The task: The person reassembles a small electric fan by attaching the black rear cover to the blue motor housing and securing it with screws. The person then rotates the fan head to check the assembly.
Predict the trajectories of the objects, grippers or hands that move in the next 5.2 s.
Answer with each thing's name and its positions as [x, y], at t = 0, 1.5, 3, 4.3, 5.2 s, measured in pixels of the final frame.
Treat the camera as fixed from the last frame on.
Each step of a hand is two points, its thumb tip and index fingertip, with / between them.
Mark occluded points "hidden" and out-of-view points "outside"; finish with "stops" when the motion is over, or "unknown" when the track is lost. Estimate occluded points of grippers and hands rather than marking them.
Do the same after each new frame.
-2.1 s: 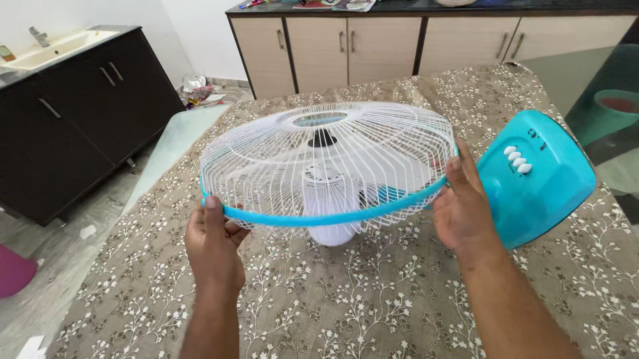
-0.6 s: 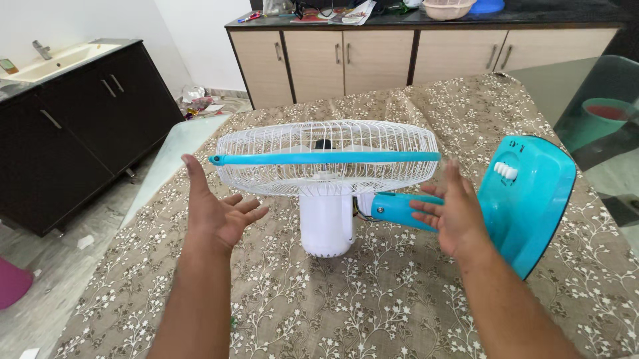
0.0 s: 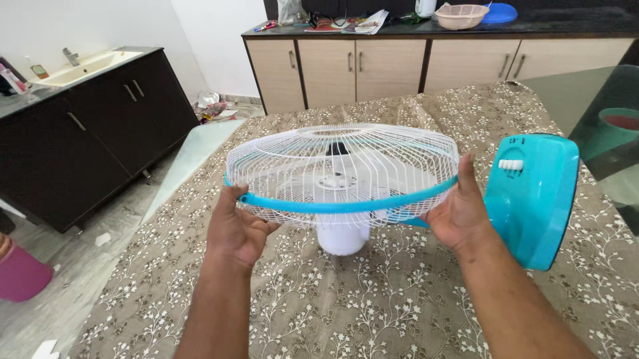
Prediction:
left hand: [244, 185]/[247, 186] [245, 260]/[259, 238] [390, 318]/[376, 293] [384, 325]/[368, 300] [232, 243]/[253, 229]
right hand: [471, 155]/[420, 150] [451, 231]/[442, 201] [418, 289]/[411, 276] [420, 287]/[416, 283] [463, 226]/[425, 209]

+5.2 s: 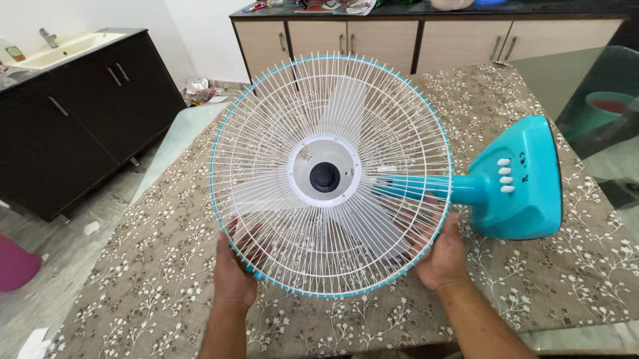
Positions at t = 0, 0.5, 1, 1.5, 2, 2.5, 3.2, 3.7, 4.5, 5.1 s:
turquoise and white table fan: [346, 179] [346, 166] [351, 165] [353, 171] [353, 193] [349, 185] [354, 190] [354, 169] [360, 177] [361, 170]
left hand: [219, 233]/[242, 218] [212, 194]/[239, 181] [209, 168]/[244, 146] [208, 164]/[241, 142] [212, 203]/[226, 194] [294, 216]/[285, 213] [326, 213]/[317, 196] [312, 178]/[328, 193] [299, 140]/[347, 168] [284, 151]/[295, 153]
right hand: [456, 212]/[418, 196] [442, 180]/[417, 174] [464, 181]/[421, 168] [476, 169]/[425, 154] [486, 170]/[435, 160] [440, 190]/[427, 201] [455, 188]/[445, 174] [496, 188]/[470, 151] [463, 139]/[449, 143] [467, 138]/[450, 140]

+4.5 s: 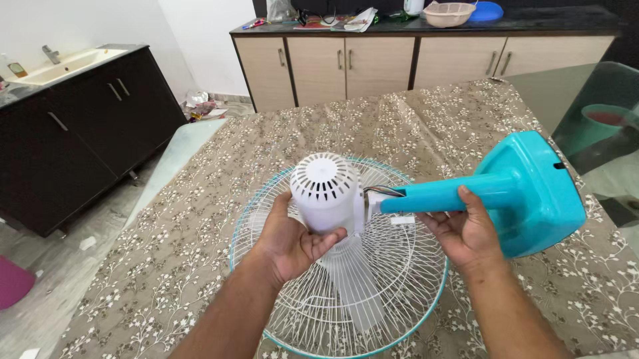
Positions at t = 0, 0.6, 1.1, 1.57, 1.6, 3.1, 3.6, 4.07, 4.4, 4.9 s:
turquoise and white table fan: [354, 219] [356, 206] [352, 207] [352, 206] [352, 206] [357, 203] stops
green-handled screwdriver: outside outside outside outside outside [221, 309] [220, 303] [219, 298] hidden hidden
left hand: [288, 188]/[340, 215] [271, 200]/[285, 197] [264, 267]/[235, 271] [268, 279]/[239, 277] [270, 280]/[241, 276] [236, 298]/[228, 292] [265, 311]/[248, 285] [271, 307]/[252, 274] [267, 289]/[249, 259] [266, 288]/[249, 259]
right hand: [465, 186]/[450, 186] [469, 181]/[450, 181] [424, 252]/[431, 245] [415, 241]/[414, 231] [416, 240]/[415, 231] [433, 287]/[448, 258] [435, 301]/[446, 271] [436, 297]/[447, 266] [447, 277]/[454, 243] [479, 346]/[459, 301]

